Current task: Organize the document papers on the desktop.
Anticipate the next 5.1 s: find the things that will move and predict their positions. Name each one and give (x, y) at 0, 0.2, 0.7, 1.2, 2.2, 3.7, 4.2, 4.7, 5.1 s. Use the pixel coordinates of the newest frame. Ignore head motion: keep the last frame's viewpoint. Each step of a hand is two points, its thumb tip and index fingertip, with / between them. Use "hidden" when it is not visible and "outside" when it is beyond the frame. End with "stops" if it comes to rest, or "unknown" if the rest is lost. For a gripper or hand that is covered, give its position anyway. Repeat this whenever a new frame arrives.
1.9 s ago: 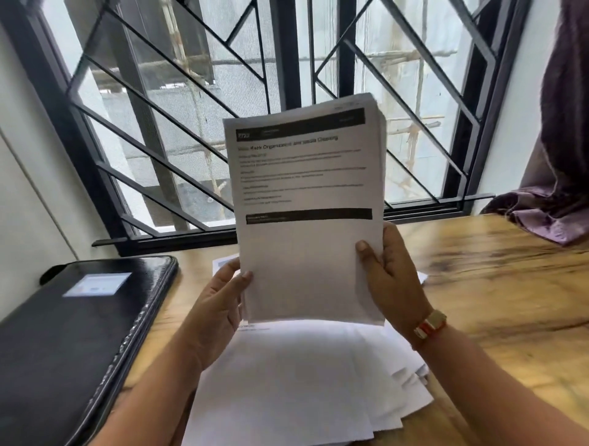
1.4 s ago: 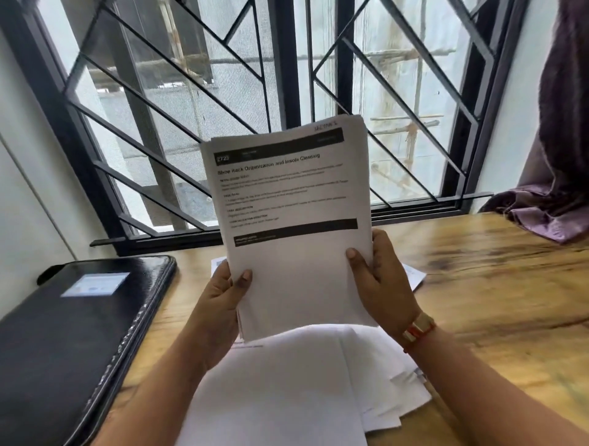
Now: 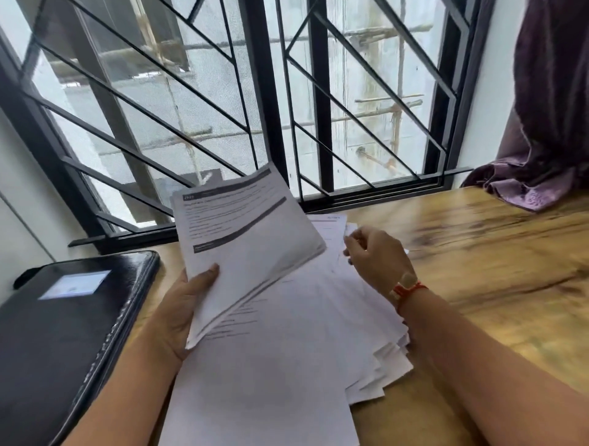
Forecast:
stack of printed papers with black header: (241, 244) (214, 235) (204, 237) (203, 239) (223, 243) (235, 251) (241, 252) (247, 254) (251, 256)
pile of loose white papers: (290, 331) (290, 331) (288, 326) (290, 326) (285, 332) (300, 340) stops
printed sheet with grey header: hidden hidden hidden hidden hidden (343, 309) (338, 272) (342, 268) (343, 231)
left hand: (220, 267)/(226, 251) (203, 273)/(221, 249) (197, 260)/(226, 250) (194, 274)/(215, 252) (216, 268)/(223, 260) (222, 273)/(230, 259) stops
right hand: (347, 235)/(348, 245) (358, 250)/(364, 253) (300, 292)/(303, 268) (309, 314)/(305, 274) (310, 294)/(299, 260) (333, 275)/(335, 256) (348, 249)/(345, 251) (339, 249)/(344, 243) (355, 226)/(353, 218)

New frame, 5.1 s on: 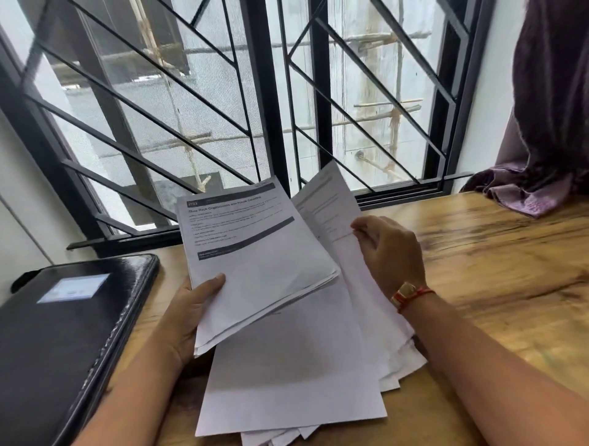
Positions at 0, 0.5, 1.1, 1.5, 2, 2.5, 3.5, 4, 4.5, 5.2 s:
stack of printed papers with black header: (252, 259) (251, 256) (240, 244) (254, 254) (278, 263) (276, 255) (272, 223) (272, 221) (265, 249) (211, 239)
printed sheet with grey header: (345, 235) (356, 165) (345, 211) (326, 239) hidden hidden hidden hidden hidden hidden
left hand: (226, 279)/(228, 263) (224, 277)/(224, 261) (215, 270)/(220, 254) (223, 273)/(227, 257) (244, 284)/(243, 265) (243, 274)/(236, 260) (251, 269)/(252, 266) (251, 277)/(251, 264) (230, 275)/(235, 261) (206, 269)/(212, 258)
right hand: (357, 230)/(355, 222) (395, 207)/(403, 164) (374, 229)/(384, 191) (347, 251)/(337, 212) (329, 248)/(322, 208) (320, 240)/(308, 236) (322, 242)/(320, 223) (326, 238)/(319, 223) (328, 232)/(311, 241) (324, 291)/(347, 282)

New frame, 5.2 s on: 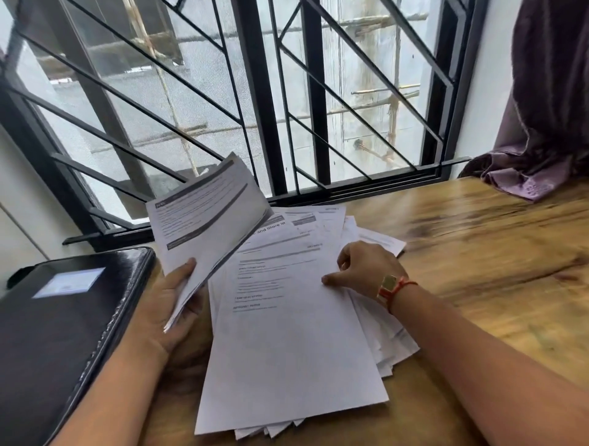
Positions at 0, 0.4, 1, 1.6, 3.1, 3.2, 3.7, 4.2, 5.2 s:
stack of printed papers with black header: (204, 230) (207, 232) (213, 232) (197, 235) (220, 240) (224, 241) (232, 239) (232, 236) (265, 245)
pile of loose white papers: (299, 317) (295, 320) (286, 326) (277, 327) stops
printed sheet with grey header: hidden hidden (335, 305) (329, 305) (343, 307) (345, 305) (345, 222) (352, 164) hidden
left hand: (200, 261)/(206, 249) (200, 263)/(208, 251) (196, 258)/(200, 246) (195, 262)/(201, 255) (202, 264)/(198, 246) (204, 266)/(206, 247) (208, 266)/(209, 251) (205, 262)/(205, 248) (231, 266)/(229, 254)
right hand: (319, 279)/(342, 270) (319, 265)/(317, 264) (315, 280)/(315, 258) (312, 281)/(310, 264) (329, 278)/(343, 269) (333, 275)/(343, 269) (391, 197)/(394, 192) (391, 193)/(401, 151) (326, 214)/(311, 197)

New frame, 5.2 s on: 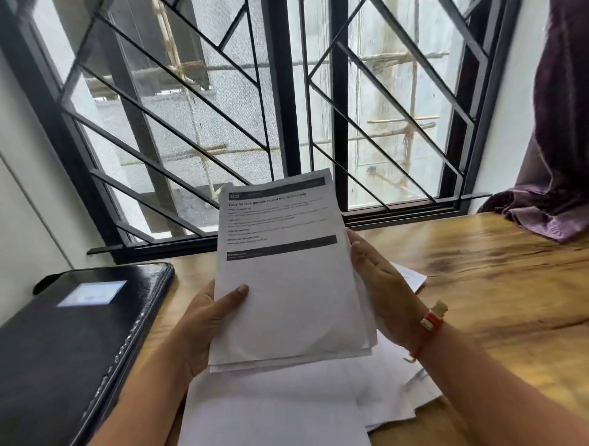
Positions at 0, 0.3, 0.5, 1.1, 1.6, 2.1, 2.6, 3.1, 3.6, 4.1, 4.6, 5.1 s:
stack of printed papers with black header: (287, 271) (291, 268) (291, 272) (290, 276) (238, 258) (240, 260) (244, 263) (250, 268) (254, 269) (255, 273) (255, 271) (250, 264)
printed sheet with grey header: (379, 386) (379, 386) (379, 386) (379, 386) (379, 386) (361, 336) (361, 335) (364, 337) (370, 319) (361, 251) (363, 230) (359, 217)
left hand: (253, 290)/(250, 277) (249, 287)/(251, 271) (255, 291)/(254, 272) (256, 294)/(262, 280) (225, 279)/(230, 267) (223, 280)/(232, 270) (225, 282)/(227, 270) (229, 284)/(230, 272) (230, 284)/(232, 270) (232, 284)/(233, 269) (231, 285)/(232, 269) (225, 279)/(230, 265)
right hand: (351, 245)/(335, 227) (337, 270)/(336, 233) (339, 269)/(331, 238) (337, 269)/(324, 247) (344, 290)/(357, 286) (342, 312)/(359, 285) (338, 309)/(355, 281) (346, 307)/(357, 284) (372, 272)/(361, 267) (383, 243)/(406, 203) (387, 242)/(383, 222) (391, 248)/(385, 213)

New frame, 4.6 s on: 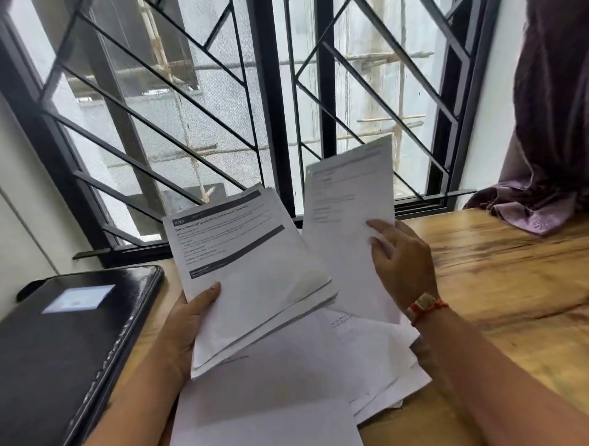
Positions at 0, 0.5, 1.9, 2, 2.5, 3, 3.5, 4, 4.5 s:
stack of printed papers with black header: (245, 271) (240, 265) (285, 256) (288, 243) (285, 239) (276, 236) stops
printed sheet with grey header: (350, 228) (345, 215) hidden hidden hidden hidden hidden hidden hidden
left hand: (221, 286)/(221, 270) (214, 280)/(219, 266) (247, 287)/(249, 269) (247, 287)/(252, 273) (248, 279)/(249, 260) (241, 283)/(248, 262) (240, 283)/(246, 263) (244, 286)/(242, 267) (241, 277)/(242, 269)
right hand: (375, 239)/(371, 219) (379, 245)/(372, 211) (333, 263)/(325, 247) (335, 255)/(329, 242) (334, 250)/(337, 237) (335, 253)/(336, 260) (338, 253)/(340, 263) (330, 270)/(333, 270) (337, 264)/(341, 268)

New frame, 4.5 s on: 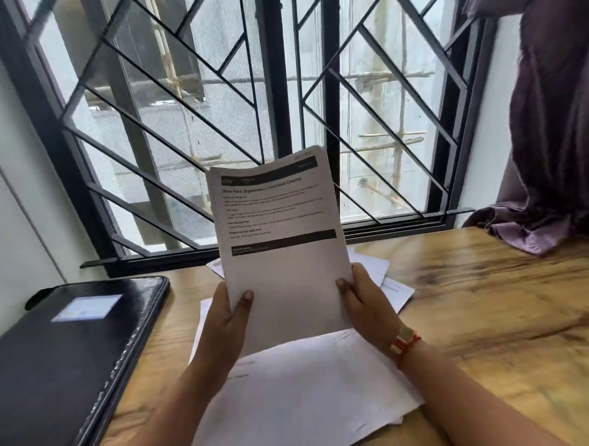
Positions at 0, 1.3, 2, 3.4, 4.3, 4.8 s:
stack of printed papers with black header: (283, 250) outside outside (534, 285) stops
pile of loose white papers: (304, 382) (304, 382) (304, 382) (299, 365) (297, 369) (283, 353)
left hand: (248, 291)/(249, 283) outside (577, 335)/(534, 298) (273, 327)/(258, 306) (269, 323)/(246, 307) (265, 320)/(244, 300)
right hand: (340, 280)/(344, 284) outside outside (318, 326)/(326, 308) (330, 304)/(345, 296) (297, 285)/(309, 270)

